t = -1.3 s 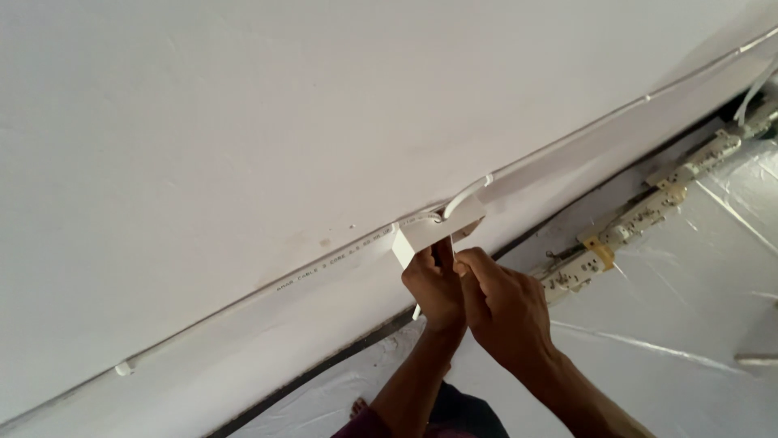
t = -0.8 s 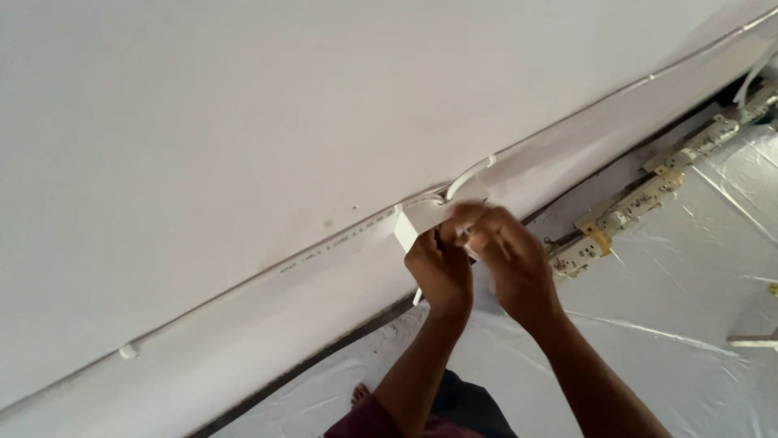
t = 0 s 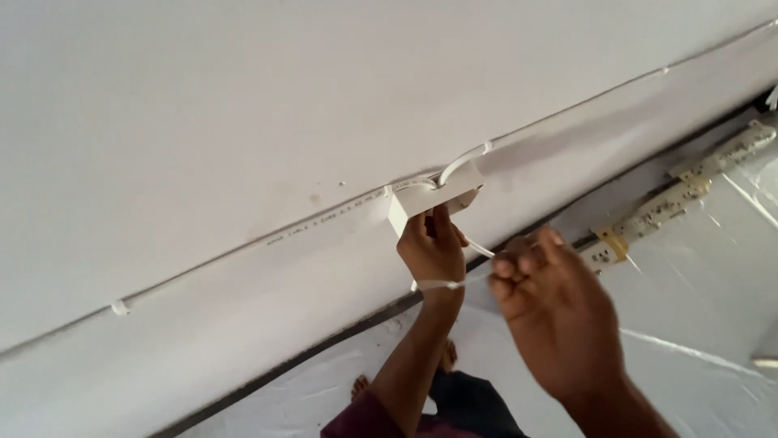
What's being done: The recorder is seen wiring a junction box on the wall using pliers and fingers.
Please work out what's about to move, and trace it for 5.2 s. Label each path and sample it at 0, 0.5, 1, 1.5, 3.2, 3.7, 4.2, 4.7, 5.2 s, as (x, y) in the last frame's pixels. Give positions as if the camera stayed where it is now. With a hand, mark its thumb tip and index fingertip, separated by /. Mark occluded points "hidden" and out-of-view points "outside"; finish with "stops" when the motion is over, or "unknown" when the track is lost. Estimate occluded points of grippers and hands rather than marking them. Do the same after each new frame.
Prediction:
thin white plastic strip: (462, 282) (566, 230) (560, 191) (553, 147) hidden hidden (439, 159) (430, 153) (425, 149)
white electrical cable: (477, 247) (410, 181) stops
white electrical cable with printed text: (415, 285) (460, 168) (458, 129) (458, 129) hidden hidden hidden hidden hidden
left hand: (442, 200)/(450, 207) (459, 202)/(462, 193) (502, 191)/(499, 188) (542, 199)/(528, 169) unknown
right hand: (554, 237)/(543, 257) (579, 231)/(583, 204) unknown

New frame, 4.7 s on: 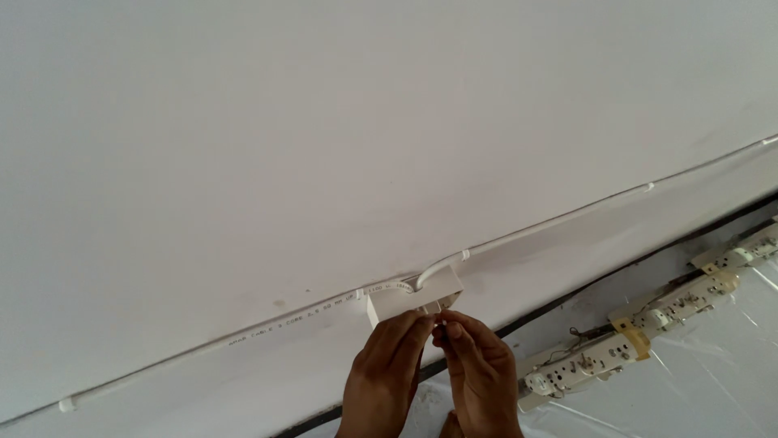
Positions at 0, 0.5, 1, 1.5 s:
thin white plastic strip: (435, 319) (429, 316) (429, 315) (451, 304)
left hand: (422, 340)/(427, 316) (420, 338)/(422, 313) (422, 341)/(424, 313) (410, 317)/(414, 305)
right hand: (458, 327)/(445, 312) (448, 328)/(437, 310) (450, 326)/(438, 317) (481, 304)/(472, 303)

